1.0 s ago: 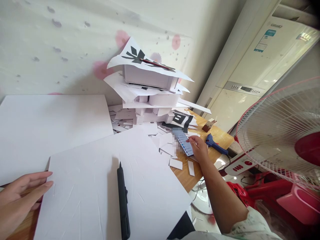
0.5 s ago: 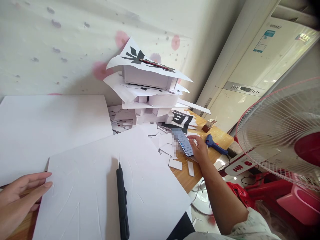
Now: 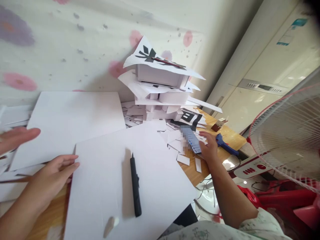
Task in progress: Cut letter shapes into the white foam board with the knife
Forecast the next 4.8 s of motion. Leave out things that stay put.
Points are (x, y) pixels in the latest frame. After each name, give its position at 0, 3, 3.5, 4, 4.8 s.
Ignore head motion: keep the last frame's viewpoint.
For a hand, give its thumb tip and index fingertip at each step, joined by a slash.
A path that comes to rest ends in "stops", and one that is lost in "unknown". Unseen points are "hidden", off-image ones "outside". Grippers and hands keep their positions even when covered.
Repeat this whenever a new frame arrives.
white foam board with scored letter outlines: (127, 177) (127, 177) (127, 177) (127, 177) (111, 207)
black utility knife: (135, 186) (135, 186) (135, 186) (135, 186) (130, 193)

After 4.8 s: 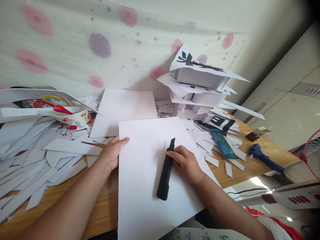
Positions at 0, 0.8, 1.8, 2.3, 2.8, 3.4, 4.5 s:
white foam board with scored letter outlines: (161, 170) (164, 167) (164, 163) (164, 166) (164, 166) (163, 166) (159, 169)
black utility knife: (166, 171) (207, 162) (173, 180) (172, 184) (173, 188) (189, 188) (188, 141)
left hand: (134, 139)/(130, 137) (130, 135)/(129, 134) (127, 136)/(127, 132) (126, 135)/(127, 132) (126, 136)/(128, 133) (126, 135)/(127, 131) (130, 135)/(132, 135)
right hand: (176, 156)/(167, 154) (185, 150)/(187, 136) (156, 159)/(157, 155) (156, 162)/(157, 158) (157, 166)/(157, 162) (162, 162)/(165, 158) (162, 150)/(159, 147)

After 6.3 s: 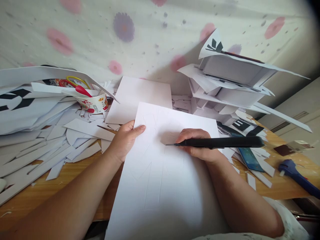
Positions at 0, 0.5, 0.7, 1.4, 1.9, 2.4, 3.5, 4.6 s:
white foam board with scored letter outlines: (170, 167) (171, 164) (170, 165) (170, 164) (170, 164) (181, 163) stops
black utility knife: (218, 143) (220, 147) (222, 147) (225, 143) (227, 138) (235, 169) (218, 196) (211, 198)
left hand: (148, 125)/(147, 126) (148, 125)/(148, 125) (148, 126)/(147, 126) (148, 125)/(148, 125) (148, 124)/(148, 125) (143, 124)/(144, 118) (147, 127)/(147, 122) (148, 127)/(147, 122)
right hand: (181, 148)/(177, 145) (181, 150)/(176, 148) (181, 150)/(178, 148) (187, 149)/(182, 147) (187, 146)/(186, 143) (192, 145)/(197, 140) (180, 153)/(190, 153) (180, 158)/(186, 157)

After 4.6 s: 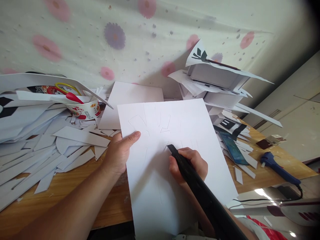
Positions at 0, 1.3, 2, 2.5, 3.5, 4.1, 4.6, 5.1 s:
white foam board with scored letter outlines: (173, 162) (165, 169) (165, 169) (164, 170) (169, 168) (170, 169) stops
black utility knife: (201, 192) (206, 152) (209, 156) (213, 156) (226, 179) outside (187, 232) (233, 216)
right hand: (172, 159)/(178, 157) (173, 157)/(172, 153) (177, 158)/(175, 156) (180, 160)/(177, 157) (179, 164)/(181, 159) outside unknown

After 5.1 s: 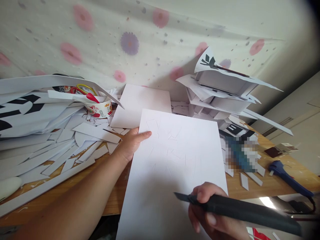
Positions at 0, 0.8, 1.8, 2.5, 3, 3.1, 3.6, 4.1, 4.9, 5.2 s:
white foam board with scored letter outlines: (177, 168) (177, 166) (185, 159) (187, 159) (186, 158) (186, 158) (185, 159) (185, 160) (187, 161) (188, 162)
black utility knife: (238, 210) (229, 175) (245, 164) (214, 163) (212, 162) (212, 163) (208, 162) (208, 163) (209, 167) (209, 169)
left hand: (153, 131)/(154, 130) (154, 132)/(154, 128) (153, 132)/(151, 123) (155, 138)/(153, 130) (155, 137)/(154, 128) (156, 138)/(154, 128) (156, 138)/(153, 126) (157, 138)/(154, 127) (158, 139)/(156, 133) (158, 139)/(156, 132)
right hand: (221, 224)/(204, 202) (188, 164)/(195, 160) (203, 136)/(206, 127) (187, 133)/(198, 130) (187, 131)/(197, 129) (187, 131)/(197, 129) (187, 132)/(196, 130) (186, 136)/(196, 132) (187, 143)/(197, 137) (188, 146)/(197, 142)

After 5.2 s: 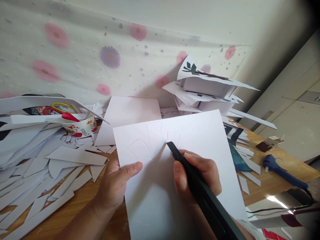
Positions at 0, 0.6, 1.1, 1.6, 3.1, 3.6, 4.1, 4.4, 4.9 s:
white foam board with scored letter outlines: (180, 183) (181, 184) (181, 184) (182, 183) (181, 183) (180, 180) (173, 176) (169, 181) (166, 186)
black utility knife: (202, 191) (202, 195) (203, 196) (231, 192) (212, 189) (228, 212) (264, 223) (286, 230) (234, 211)
left hand: (144, 160)/(143, 150) (146, 160)/(144, 156) (145, 162)/(143, 155) (144, 162)/(144, 152) (144, 162)/(144, 152) (142, 154)/(141, 149) (130, 142)/(132, 140) (130, 142)/(131, 141) (133, 143)/(135, 141)
right hand: (177, 164)/(185, 159) (180, 171)/(185, 165) (181, 170)/(185, 165) (192, 157)/(200, 152) (180, 149)/(185, 146) (196, 175)/(200, 168) unknown

